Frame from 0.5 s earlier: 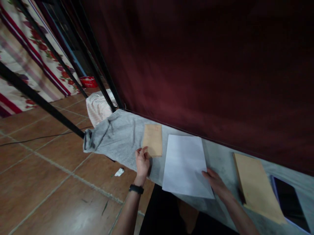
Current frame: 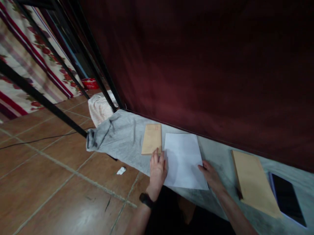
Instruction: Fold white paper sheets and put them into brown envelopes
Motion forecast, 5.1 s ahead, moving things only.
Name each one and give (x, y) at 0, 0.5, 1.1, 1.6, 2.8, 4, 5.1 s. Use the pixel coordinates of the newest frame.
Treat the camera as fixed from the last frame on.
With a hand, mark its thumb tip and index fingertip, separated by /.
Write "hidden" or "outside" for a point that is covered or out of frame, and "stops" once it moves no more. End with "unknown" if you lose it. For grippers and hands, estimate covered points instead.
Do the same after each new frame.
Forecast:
white paper sheet: (184, 160) (185, 160) (183, 156) (195, 160) (197, 164) (199, 168) (203, 168)
white paper sheets: (183, 161) (183, 161) (181, 158) (171, 154) (156, 146) (159, 147) (174, 150)
left hand: (164, 161)/(164, 152) (179, 174)/(185, 165) (177, 169)/(184, 163) (168, 162)/(166, 153) (141, 146)/(142, 141) (168, 163)/(174, 156) unknown
right hand: (199, 166)/(197, 164) (203, 167)/(202, 163) (201, 163)/(200, 162) (212, 167)/(212, 169) (215, 169)/(215, 171) (203, 163)/(200, 160) (189, 158)/(187, 153)

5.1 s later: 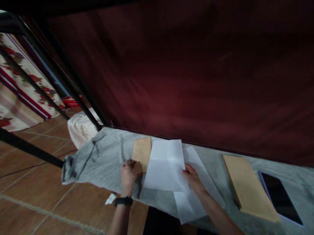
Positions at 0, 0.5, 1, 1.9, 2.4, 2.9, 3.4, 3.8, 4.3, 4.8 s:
brown envelope: hidden (134, 153) (143, 162) stops
white paper sheet: (197, 187) (197, 187) (197, 187) (195, 181) (204, 184) (202, 181) stops
white paper sheets: (166, 165) (165, 163) (158, 165) (161, 166) stops
right hand: (183, 171)/(180, 166) (181, 168)/(178, 163) (172, 170)/(169, 161) (212, 185)/(211, 175) (213, 196)/(207, 184) (198, 177)/(195, 167) (203, 174)/(201, 164) (203, 175)/(204, 164) (202, 199)/(198, 184) (217, 219)/(213, 198)

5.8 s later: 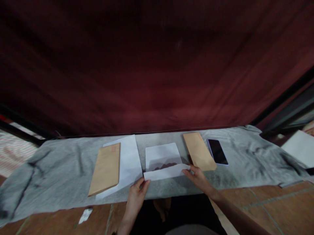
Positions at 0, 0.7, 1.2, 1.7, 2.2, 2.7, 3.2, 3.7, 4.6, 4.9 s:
white paper sheet: (164, 164) (163, 157) (162, 157) (162, 157) (163, 158) (164, 158) (162, 158) (165, 158) (163, 158) (162, 158)
left hand: (149, 181)/(150, 180) (147, 165)/(147, 165) (147, 164)/(146, 162) (150, 164)/(151, 156) (163, 165)/(159, 154) (161, 167)/(157, 156) (160, 166)/(156, 156) (163, 157)/(159, 148) (152, 167)/(147, 160) (149, 169)/(145, 159)
right hand: (183, 171)/(180, 170) (179, 159)/(179, 159) (177, 158)/(177, 149) (165, 166)/(164, 156) (172, 164)/(171, 154) (158, 158)/(156, 151) (168, 154)/(170, 145) stops

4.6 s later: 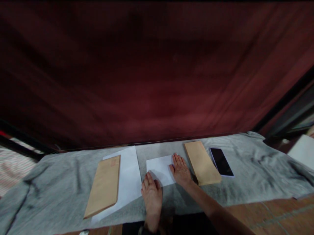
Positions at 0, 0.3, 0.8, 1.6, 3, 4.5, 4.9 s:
left hand: (154, 181)/(148, 173) (150, 183)/(147, 172) (153, 177)/(146, 168) (154, 178)/(149, 167) (166, 184)/(162, 171) (160, 197)/(152, 185) (159, 197)/(152, 185)
right hand: (171, 166)/(173, 156) (172, 166)/(173, 156) (162, 191)/(159, 171) unknown

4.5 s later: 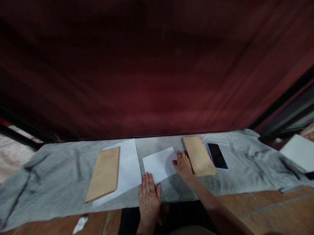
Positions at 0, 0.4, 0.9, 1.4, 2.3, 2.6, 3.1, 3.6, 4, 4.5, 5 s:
white paper sheet: (161, 165) (161, 164) (161, 148) (157, 175) (159, 174) (157, 171) (156, 167) stops
left hand: (157, 186)/(150, 175) (157, 186)/(150, 175) (152, 182)/(147, 170) (161, 177)/(164, 168) (159, 187)/(162, 177) (153, 194)/(153, 185) (147, 178)/(141, 169) (150, 178)/(146, 165) (159, 179)/(157, 167) (160, 179)/(153, 168) (150, 184)/(154, 175)
right hand: (175, 161)/(177, 153) (176, 160)/(176, 158) (175, 152)/(172, 151) (169, 197)/(161, 194) (169, 196)/(164, 196) (166, 180)/(163, 180) (168, 166)/(163, 155) (161, 178)/(156, 170) (161, 172)/(157, 166) (163, 167)/(162, 156) (168, 168)/(166, 158)

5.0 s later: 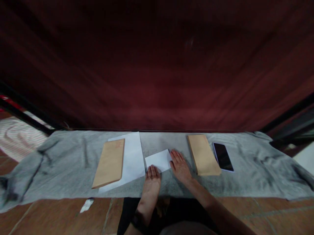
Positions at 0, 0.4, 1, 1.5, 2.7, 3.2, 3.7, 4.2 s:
white paper sheet: (158, 161) (161, 157) (165, 159) (167, 161) (165, 164) (162, 164) (163, 164) (165, 163)
left hand: (152, 177)/(157, 169) (155, 170)/(153, 158) unknown
right hand: (171, 163)/(169, 154) (169, 164)/(162, 160) (168, 170)/(166, 174) (167, 166)/(164, 158) (176, 162)/(175, 151) (164, 165)/(162, 156) (173, 160)/(171, 151) (161, 170)/(158, 161)

